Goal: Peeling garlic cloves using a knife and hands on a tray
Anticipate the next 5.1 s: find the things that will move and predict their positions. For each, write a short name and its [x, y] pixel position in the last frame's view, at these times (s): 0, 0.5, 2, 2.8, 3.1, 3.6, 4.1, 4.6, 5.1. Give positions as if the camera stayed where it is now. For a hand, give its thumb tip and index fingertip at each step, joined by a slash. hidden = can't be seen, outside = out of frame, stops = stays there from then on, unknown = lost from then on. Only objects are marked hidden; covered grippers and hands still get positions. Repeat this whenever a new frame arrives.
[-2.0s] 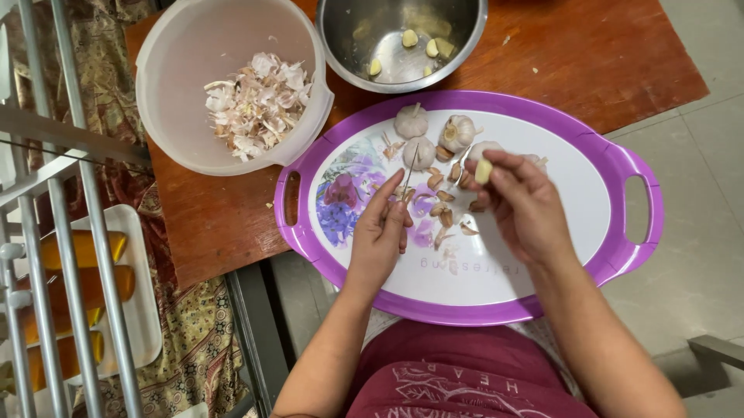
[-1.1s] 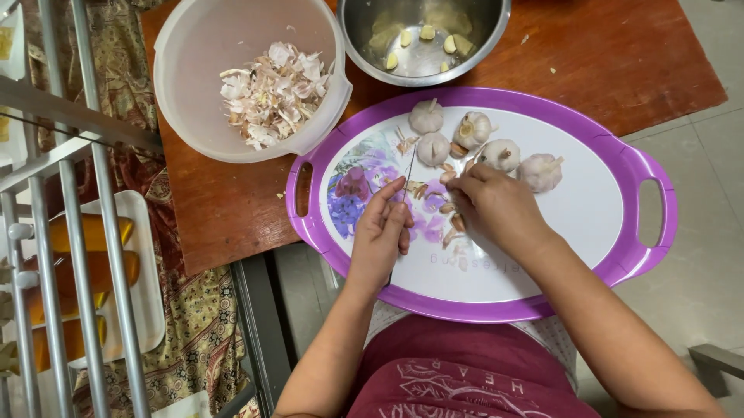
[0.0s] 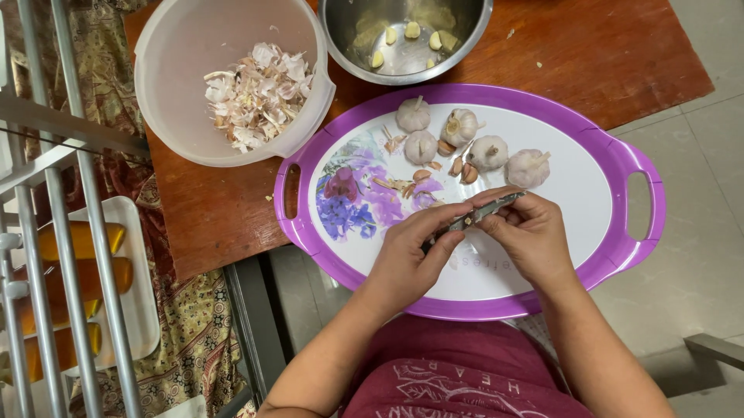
small knife with dark handle: [467, 219] [472, 216] [484, 214] [471, 219] [472, 232] [475, 218] [475, 217] [465, 212] [467, 203]
garlic clove: [470, 218] [475, 220] [485, 214] [487, 205] [491, 198] [481, 202] [480, 206] [477, 201] [476, 197]
left hand: [465, 232]/[471, 204] [467, 228]/[472, 205] [475, 229]/[479, 208] [466, 220]/[473, 210] [464, 235]/[470, 221] [470, 231]/[467, 205] [469, 227]/[476, 206] [460, 222]/[466, 201] [459, 213]/[467, 194]
right hand: [470, 215]/[475, 204] [476, 214]/[488, 213] [485, 207]/[486, 192] [488, 208]/[489, 187] [498, 197]/[496, 180] [488, 206]/[490, 186] [490, 209]/[494, 190] [483, 202]/[485, 187] [480, 199]/[485, 183]

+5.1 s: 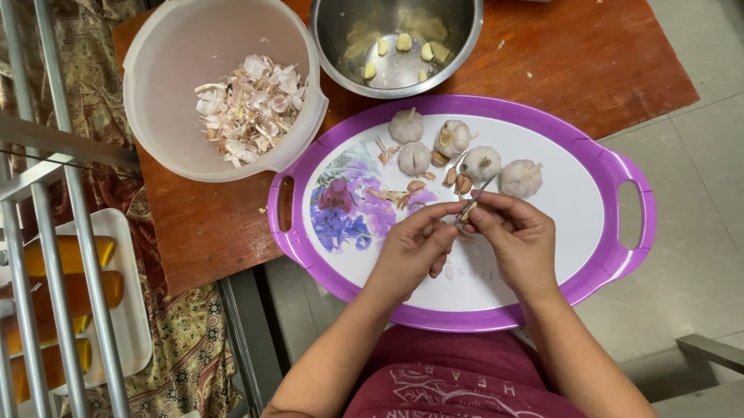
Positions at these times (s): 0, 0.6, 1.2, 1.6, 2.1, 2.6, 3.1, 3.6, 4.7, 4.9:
small knife with dark handle: [460, 216] [462, 219] [463, 220] [449, 208] [472, 226] [471, 225] [477, 220] [465, 222] [471, 225] [470, 226]
garlic clove: [468, 209] [471, 208] [473, 207] [484, 202] [483, 202] [483, 204] stops
left hand: [453, 226]/[460, 206] [455, 230]/[462, 204] [454, 229]/[463, 205] [441, 221]/[447, 195] [466, 238]/[464, 200] [468, 235]/[476, 204] [463, 234]/[476, 207] [455, 238]/[465, 208] [470, 234]/[479, 199] [471, 234]/[483, 202]
right hand: [473, 211]/[478, 195] [476, 210]/[479, 193] [474, 214]/[482, 195] [483, 206]/[487, 190] [486, 208]/[491, 191] [482, 209]/[491, 195] [482, 211]/[493, 198] [484, 214]/[491, 200] [473, 218]/[485, 202] [477, 220]/[490, 210]

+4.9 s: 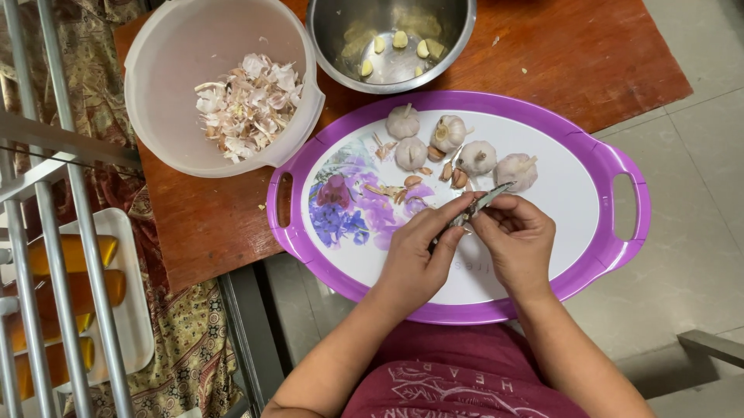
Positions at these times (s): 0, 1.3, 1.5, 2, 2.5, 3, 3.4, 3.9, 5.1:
small knife with dark handle: [463, 217] [457, 216] [441, 221] [463, 225] [467, 222] [458, 218] [457, 229] [437, 208] [417, 209]
left hand: [464, 224]/[475, 193] [449, 226]/[459, 198] [437, 227]/[447, 196] [462, 236]/[469, 198] [458, 235]/[471, 204] [449, 231]/[460, 203] [454, 239]/[464, 211] [429, 229]/[438, 198] [415, 210]/[419, 193]
right hand: [472, 215]/[485, 204] [471, 207]/[477, 197] [478, 205]/[479, 195] [470, 215]/[479, 209] [472, 213]/[484, 214] [476, 211]/[483, 204] [479, 211]/[483, 206] [483, 208]/[485, 190] [488, 100]/[485, 60]

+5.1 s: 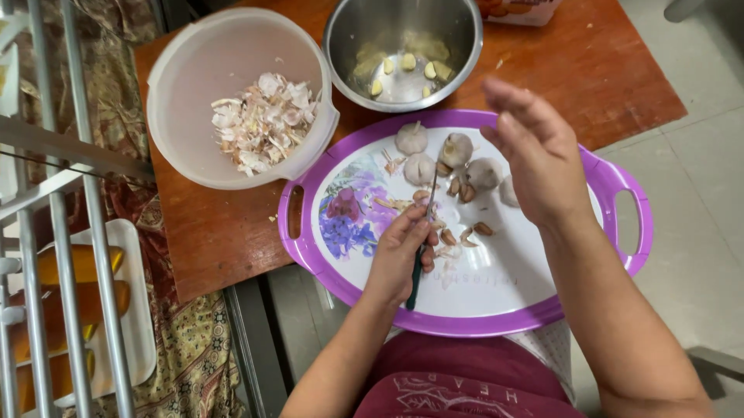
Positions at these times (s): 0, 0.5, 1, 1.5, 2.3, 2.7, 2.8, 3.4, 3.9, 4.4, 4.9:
small knife with dark handle: [427, 221] [421, 221] [472, 237] [479, 236] [477, 230] [467, 227] [464, 228] [444, 221] [472, 232] [472, 232] [473, 226]
left hand: [426, 222]/[429, 205] [420, 217]/[424, 204] [469, 249]/[470, 219] [476, 247]/[480, 214] [475, 240]/[480, 212] [464, 233]/[470, 214] [460, 232]/[467, 213] [444, 234]/[442, 210] [468, 242]/[471, 213] stops
right hand: [502, 118]/[497, 80] [476, 233]/[475, 221] [477, 233]/[485, 213] [479, 231]/[487, 213] [481, 223]/[487, 218] [475, 222]/[484, 212] [474, 224]/[485, 212] [475, 225]/[480, 203] [475, 229]/[477, 210] stops

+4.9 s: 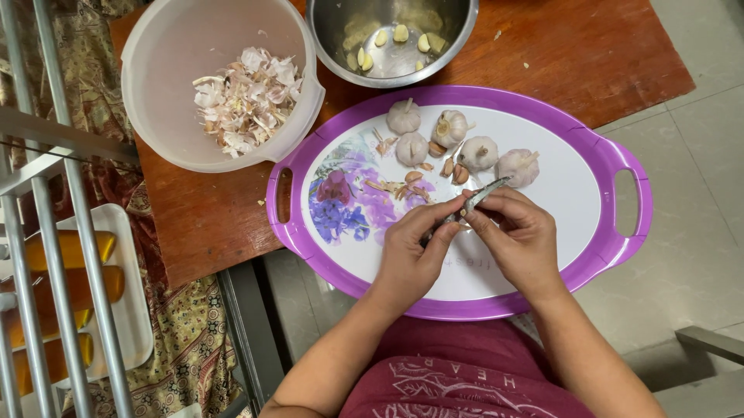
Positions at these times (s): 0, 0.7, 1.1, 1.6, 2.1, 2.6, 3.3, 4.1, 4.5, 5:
small knife with dark handle: [463, 210] [451, 216] [449, 214] [465, 221] [460, 220] [464, 219] [452, 206] [458, 217] [439, 203] [456, 214]
garlic clove: [466, 209] [465, 203] [464, 205] [472, 199] [473, 199] [478, 198] [474, 198] [469, 200] stops
left hand: [457, 223]/[463, 198] [448, 224]/[454, 201] [444, 221]/[451, 200] [455, 234]/[451, 195] [460, 232]/[467, 198] [461, 231]/[468, 196] [443, 221]/[454, 194] [455, 228]/[470, 199] [435, 219]/[442, 190] [451, 229]/[455, 192]
right hand: [466, 212]/[469, 199] [467, 206]/[467, 193] [473, 200]/[466, 193] [483, 206]/[475, 187] [479, 209]/[478, 191] [479, 208]/[481, 192] [486, 204]/[478, 189] [478, 207]/[475, 189] [482, 211]/[476, 192] [474, 208]/[475, 191]

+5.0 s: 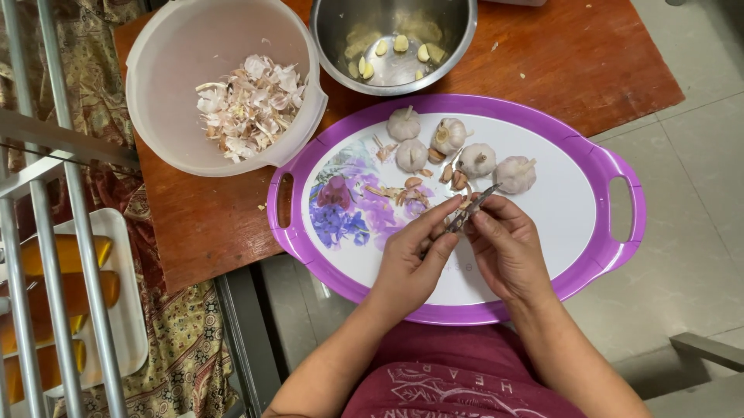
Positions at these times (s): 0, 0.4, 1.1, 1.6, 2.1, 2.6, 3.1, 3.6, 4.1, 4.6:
small knife with dark handle: [458, 219] [462, 215] [455, 207] [453, 210] [443, 204] [461, 217] [462, 213] [441, 205] [422, 200] [460, 221]
left hand: [453, 234]/[457, 197] [453, 235]/[458, 198] [443, 224]/[458, 195] [440, 223]/[452, 196] [438, 220]/[434, 177] [456, 232]/[463, 194] [450, 225]/[463, 199] [438, 218]/[445, 188] [418, 216]/[423, 186] [456, 233]/[461, 199]
right hand: [475, 214]/[476, 197] [463, 220]/[471, 204] [465, 216]/[469, 201] [468, 211]/[469, 197] [477, 199]/[471, 189] [479, 201]/[475, 190] [475, 203]/[473, 193] [472, 209]/[466, 194] [480, 207]/[474, 189] [469, 214]/[471, 194]

